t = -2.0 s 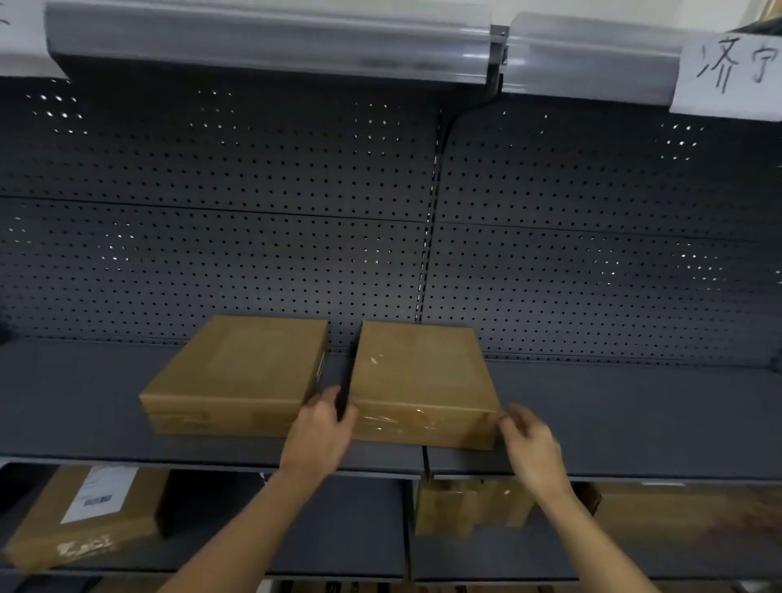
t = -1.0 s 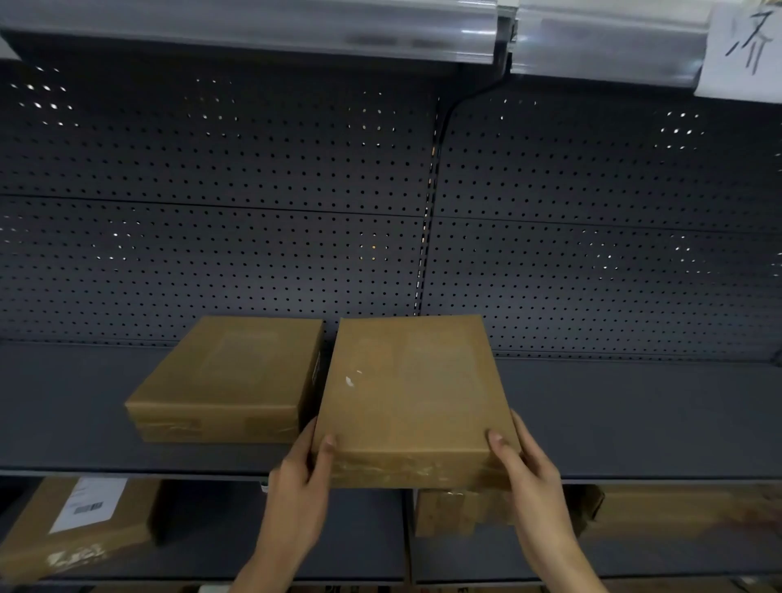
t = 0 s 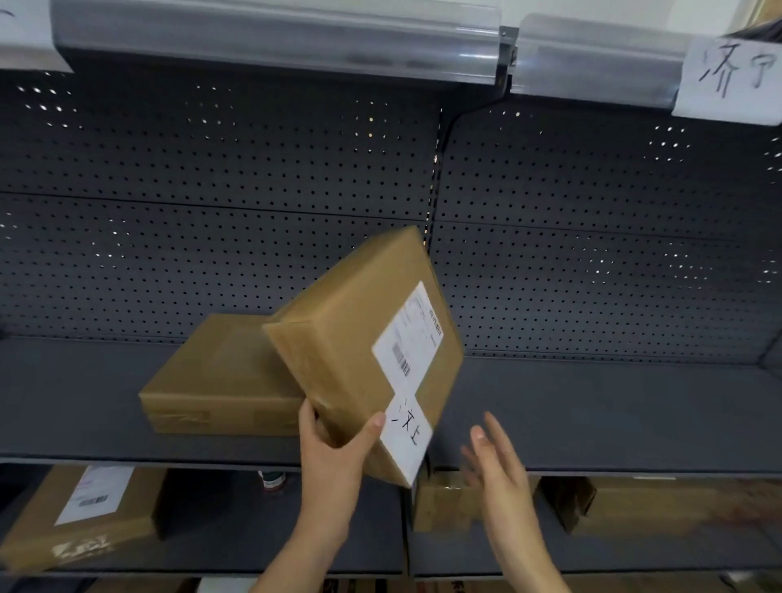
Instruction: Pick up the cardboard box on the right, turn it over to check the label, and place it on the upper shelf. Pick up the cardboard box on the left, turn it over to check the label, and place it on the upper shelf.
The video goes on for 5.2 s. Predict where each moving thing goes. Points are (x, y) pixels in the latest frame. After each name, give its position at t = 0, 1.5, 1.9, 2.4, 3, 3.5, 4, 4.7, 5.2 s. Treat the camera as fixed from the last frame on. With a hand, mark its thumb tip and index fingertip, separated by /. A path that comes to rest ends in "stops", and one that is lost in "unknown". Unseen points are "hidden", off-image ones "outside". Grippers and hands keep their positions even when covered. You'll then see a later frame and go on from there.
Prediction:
brown cardboard box labeled 汶上: (367, 352) (391, 372) (309, 375) outside outside outside outside outside outside
left hand: (388, 418)/(335, 381) (298, 430)/(271, 380) (152, 487)/(106, 406) outside outside outside outside outside (146, 422)/(153, 396)
right hand: (471, 430)/(478, 403) (465, 455)/(501, 388) (389, 513)/(451, 390) (177, 286)/(278, 140) outside outside outside (186, 155)/(191, 134) (292, 423)/(295, 405)

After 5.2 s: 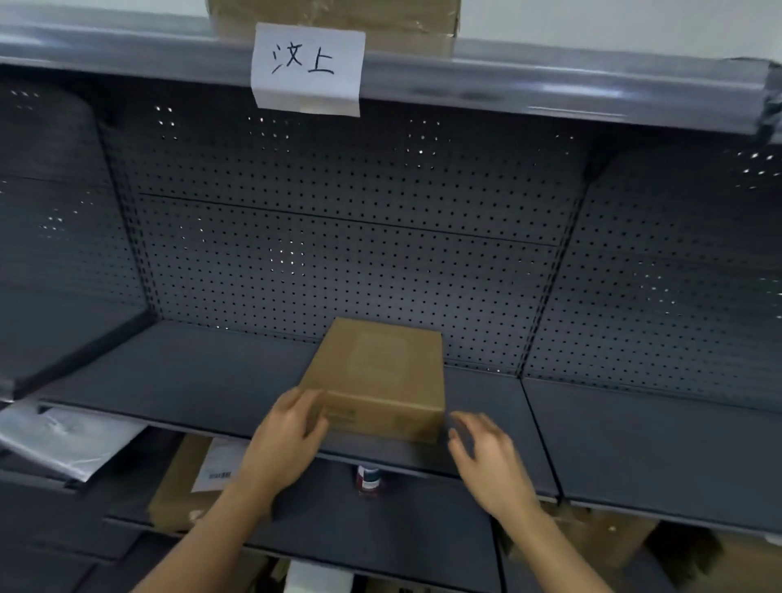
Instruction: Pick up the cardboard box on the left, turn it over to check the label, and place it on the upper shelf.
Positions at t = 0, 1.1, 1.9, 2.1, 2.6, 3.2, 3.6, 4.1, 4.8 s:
brown cardboard box labeled 济宁: (376, 378) (390, 353) (476, 359) (507, 349) (535, 385) (572, 431) (633, 439) outside outside
left hand: (321, 414)/(322, 390) (342, 378)/(313, 357) (457, 450)/(455, 375) (489, 420)/(429, 352) (496, 422)/(454, 401) (458, 432)/(439, 396) (477, 447)/(454, 399) (698, 404)/(678, 331) outside
right hand: (451, 433)/(447, 415) (450, 382)/(467, 363) (553, 377)/(559, 353) (574, 401)/(572, 379) (569, 429)/(544, 413) (625, 447)/(610, 416) (684, 476)/(687, 434) outside outside

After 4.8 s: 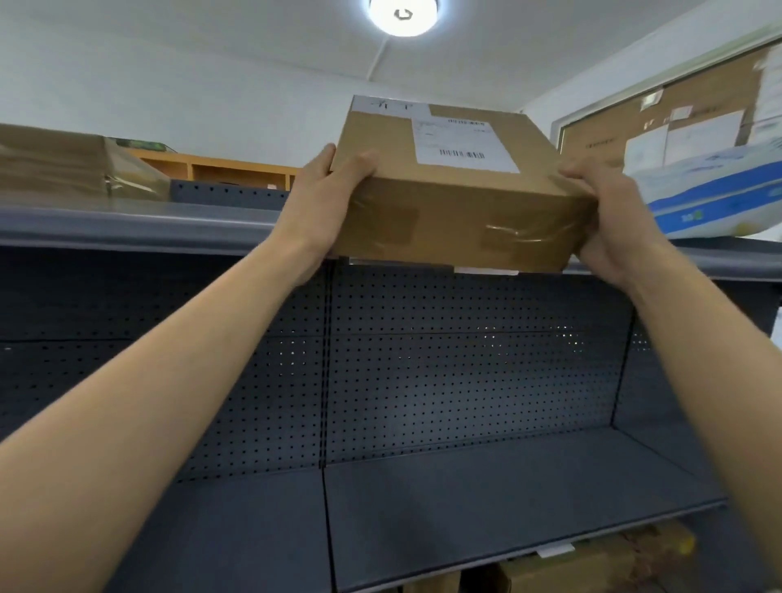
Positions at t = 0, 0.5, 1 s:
left hand: (376, 148)/(377, 157) (409, 144)/(391, 170) (417, 176)/(386, 197)
right hand: (557, 164)/(543, 171) (539, 134)/(509, 171) (508, 171)/(498, 186)

